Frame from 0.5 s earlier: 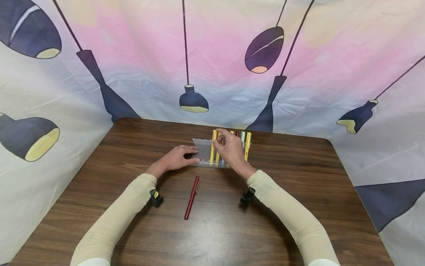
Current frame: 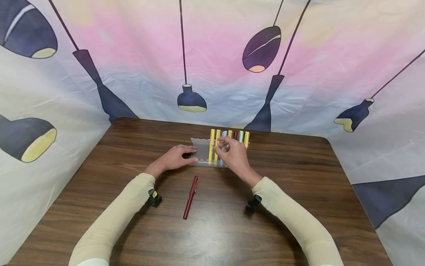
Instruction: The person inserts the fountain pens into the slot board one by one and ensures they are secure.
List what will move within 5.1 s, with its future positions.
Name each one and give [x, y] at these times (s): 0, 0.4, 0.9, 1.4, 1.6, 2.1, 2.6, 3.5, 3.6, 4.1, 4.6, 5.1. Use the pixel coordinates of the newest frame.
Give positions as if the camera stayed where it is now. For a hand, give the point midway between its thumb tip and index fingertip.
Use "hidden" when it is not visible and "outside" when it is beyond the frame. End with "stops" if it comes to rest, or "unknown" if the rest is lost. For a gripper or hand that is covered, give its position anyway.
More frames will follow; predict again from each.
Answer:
red fountain pen: [191, 197] [191, 197] [191, 197] [191, 197] [191, 197] [191, 197] [191, 197] [191, 198] [191, 198] [193, 199] [198, 199] [208, 193]
right hand: [210, 144] [210, 158] [207, 176] [196, 183] [193, 183] [188, 181] [186, 180] [186, 181] [186, 182] [188, 183] [192, 182] [202, 175]

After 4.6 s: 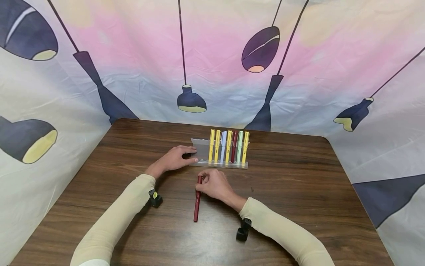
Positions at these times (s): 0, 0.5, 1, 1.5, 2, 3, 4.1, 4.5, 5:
red fountain pen: [198, 199] [209, 193] [215, 183] [214, 173] [213, 164] [210, 148] [206, 146] stops
right hand: [192, 182] [202, 176] [209, 165] [207, 154] [206, 146] [203, 132] [199, 133] stops

